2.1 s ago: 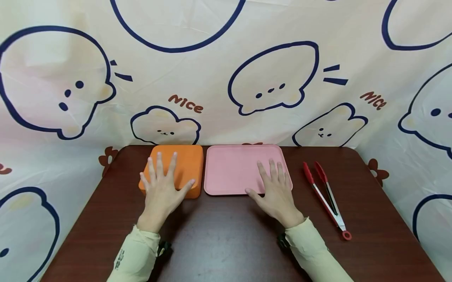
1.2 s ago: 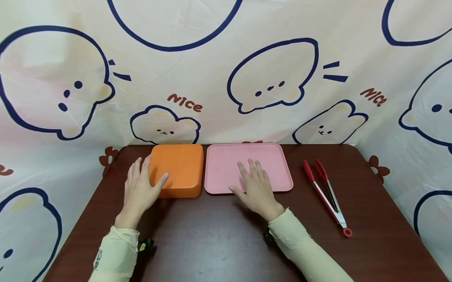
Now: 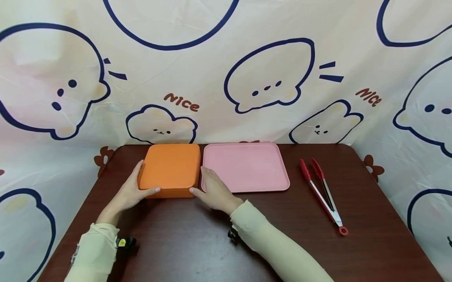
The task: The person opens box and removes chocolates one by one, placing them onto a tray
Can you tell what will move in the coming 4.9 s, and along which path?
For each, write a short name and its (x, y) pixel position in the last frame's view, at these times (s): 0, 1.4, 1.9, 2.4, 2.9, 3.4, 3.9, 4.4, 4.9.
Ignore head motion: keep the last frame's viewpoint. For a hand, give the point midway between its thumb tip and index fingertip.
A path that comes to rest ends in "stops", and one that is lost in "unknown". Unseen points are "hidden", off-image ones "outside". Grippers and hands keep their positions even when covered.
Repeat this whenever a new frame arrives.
orange box lid: (171, 166) (171, 168) (171, 168) (171, 167) (171, 165) (170, 164) (170, 161) stops
left hand: (147, 172) (145, 180) (146, 180) (145, 178) (145, 175) (143, 175) (144, 171) (143, 165) (132, 160)

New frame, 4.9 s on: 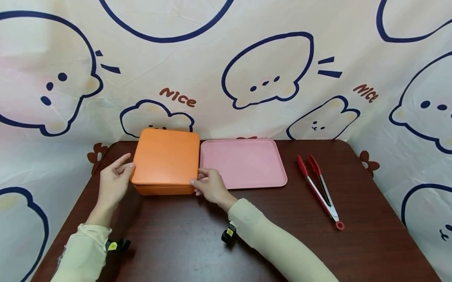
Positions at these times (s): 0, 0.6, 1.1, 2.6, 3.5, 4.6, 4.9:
orange box lid: (167, 156) (176, 165) (182, 182) (183, 223) (180, 226) stops
left hand: (127, 157) (142, 168) (148, 183) (150, 215) (148, 219) (131, 163) (129, 157)
right hand: (189, 174) (202, 173) (207, 182) (209, 220) (210, 216) (241, 203) (256, 197)

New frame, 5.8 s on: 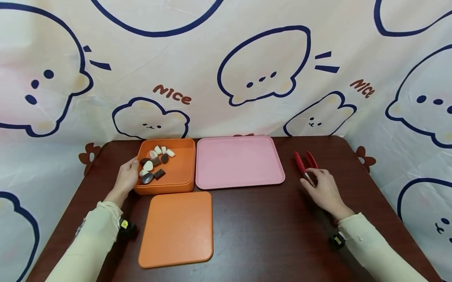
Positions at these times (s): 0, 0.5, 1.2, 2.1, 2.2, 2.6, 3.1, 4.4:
red-tipped metal tongs: (315, 182) (317, 185) (323, 180) (292, 169) (288, 168) (273, 167) (251, 167) (210, 169)
right hand: (299, 175) (313, 184) (314, 177) (283, 171) (279, 170) (266, 170) (243, 169) (204, 175)

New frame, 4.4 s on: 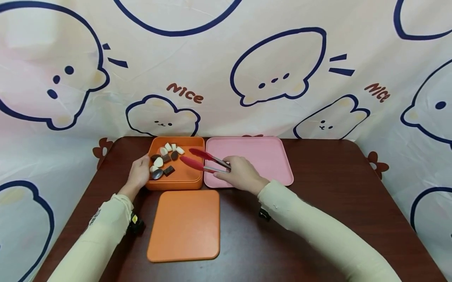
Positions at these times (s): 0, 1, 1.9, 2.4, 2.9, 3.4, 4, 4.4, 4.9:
red-tipped metal tongs: (221, 168) (199, 173) (198, 173) (202, 168) (212, 164) (228, 159) (243, 155) (242, 157) (241, 158)
square dark chocolate: (169, 171) (169, 171) (170, 169) (170, 161) (178, 155) (193, 146) (213, 140) (217, 143) (218, 145)
right hand: (213, 173) (193, 180) (192, 179) (197, 175) (206, 169) (219, 163) (235, 159) (235, 162) (236, 163)

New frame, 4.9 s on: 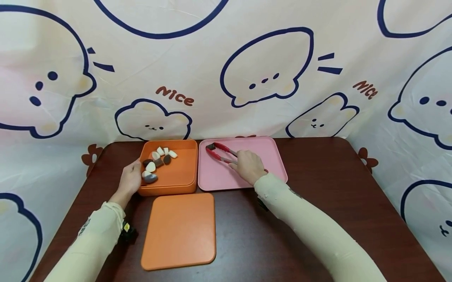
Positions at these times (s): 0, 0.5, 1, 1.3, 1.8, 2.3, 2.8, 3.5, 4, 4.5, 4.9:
red-tipped metal tongs: (234, 159) (239, 157) (236, 157) (225, 160) (204, 167) (198, 166) (190, 165) (196, 163) (206, 162) (231, 159) (247, 156)
oval dark chocolate: (167, 160) (167, 160) (167, 160) (167, 160) (167, 160) (167, 160) (167, 160) (168, 155) (172, 149) (194, 140) (216, 139)
right hand: (229, 165) (233, 163) (228, 161) (216, 164) (199, 171) (192, 172) (186, 170) (192, 168) (202, 164) (222, 160) (241, 162)

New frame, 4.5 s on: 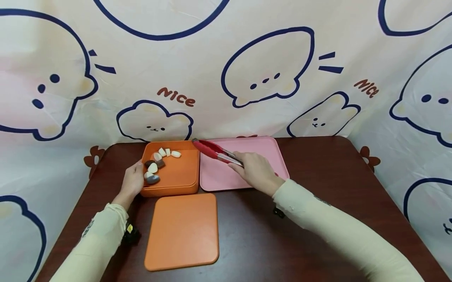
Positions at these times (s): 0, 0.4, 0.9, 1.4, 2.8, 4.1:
red-tipped metal tongs: (233, 159) (249, 155) (247, 157) (249, 157) (251, 152) (223, 162)
oval dark chocolate: (196, 141) (217, 140) (219, 144) (221, 145) stops
right hand: (224, 160) (242, 162) (244, 162) (244, 161) (244, 159) (218, 167)

